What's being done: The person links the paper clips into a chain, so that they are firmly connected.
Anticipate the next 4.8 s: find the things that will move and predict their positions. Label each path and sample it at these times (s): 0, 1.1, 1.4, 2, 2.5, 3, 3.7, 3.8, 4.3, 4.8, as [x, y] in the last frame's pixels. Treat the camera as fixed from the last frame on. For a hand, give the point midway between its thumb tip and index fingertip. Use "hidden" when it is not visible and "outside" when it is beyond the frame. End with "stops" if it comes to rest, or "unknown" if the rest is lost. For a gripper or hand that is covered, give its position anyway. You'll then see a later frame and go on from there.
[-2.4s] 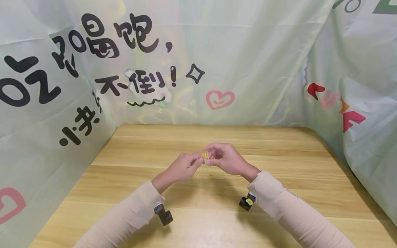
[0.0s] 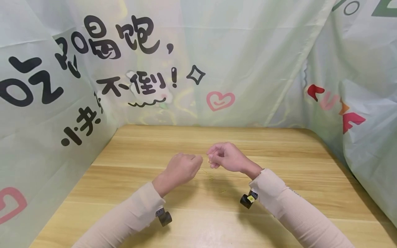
yellow paper clip: [209, 160] [211, 153] [213, 149] [212, 150] [211, 150] [209, 150] [207, 152] stops
right hand: [212, 157] [215, 152] [214, 148] [212, 152] stops

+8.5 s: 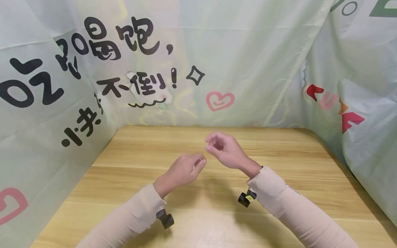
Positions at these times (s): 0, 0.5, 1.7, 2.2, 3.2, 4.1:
yellow paper clip chain: [205, 156] [206, 155] [197, 158] stops
left hand: [208, 164] [210, 158] [202, 158] stops
right hand: [209, 146] [209, 147] [213, 155] [212, 167] [226, 192] [229, 191]

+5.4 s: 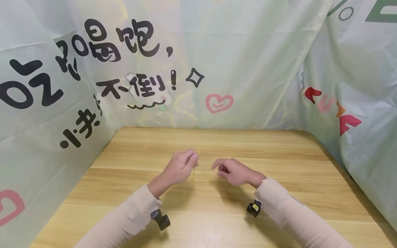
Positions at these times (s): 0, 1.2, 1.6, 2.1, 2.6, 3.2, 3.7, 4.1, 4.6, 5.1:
yellow paper clip chain: [195, 161] [199, 159] [199, 160] [199, 160] [199, 162] [200, 162] [201, 163] [201, 163] [203, 163] [207, 163]
yellow paper clip: [218, 173] [215, 159] [214, 153] [213, 150] [212, 150] [210, 152] [210, 153] [210, 155] [211, 153] [211, 150]
left hand: [200, 160] [203, 161] [203, 161] [204, 161] [205, 162] [207, 162] [207, 162] [207, 162] [208, 165] [211, 163]
right hand: [218, 172] [218, 161] [214, 155] [214, 150] [213, 151] [212, 154] [210, 154] [211, 157] [216, 155] [214, 151]

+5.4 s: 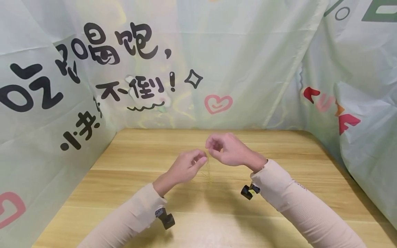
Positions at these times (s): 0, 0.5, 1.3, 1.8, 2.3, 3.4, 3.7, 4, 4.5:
yellow paper clip chain: [208, 166] [204, 162] [199, 162] [199, 164] stops
yellow paper clip: hidden hidden hidden [206, 174] [206, 174] [211, 179] [216, 180] stops
left hand: [210, 159] [209, 162] [205, 161] [203, 160] [202, 159] stops
right hand: [212, 151] [209, 151] [215, 153] [215, 166] [211, 176] [214, 182] [219, 183] [223, 183] [223, 183]

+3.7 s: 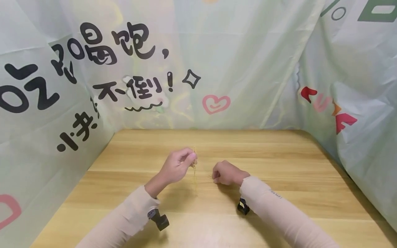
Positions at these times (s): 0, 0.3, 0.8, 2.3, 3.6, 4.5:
yellow paper clip: [214, 180] [216, 180] [217, 180] [214, 159] [210, 149] [205, 152]
right hand: [217, 183] [221, 183] [221, 183] [214, 161] [211, 151] [206, 153]

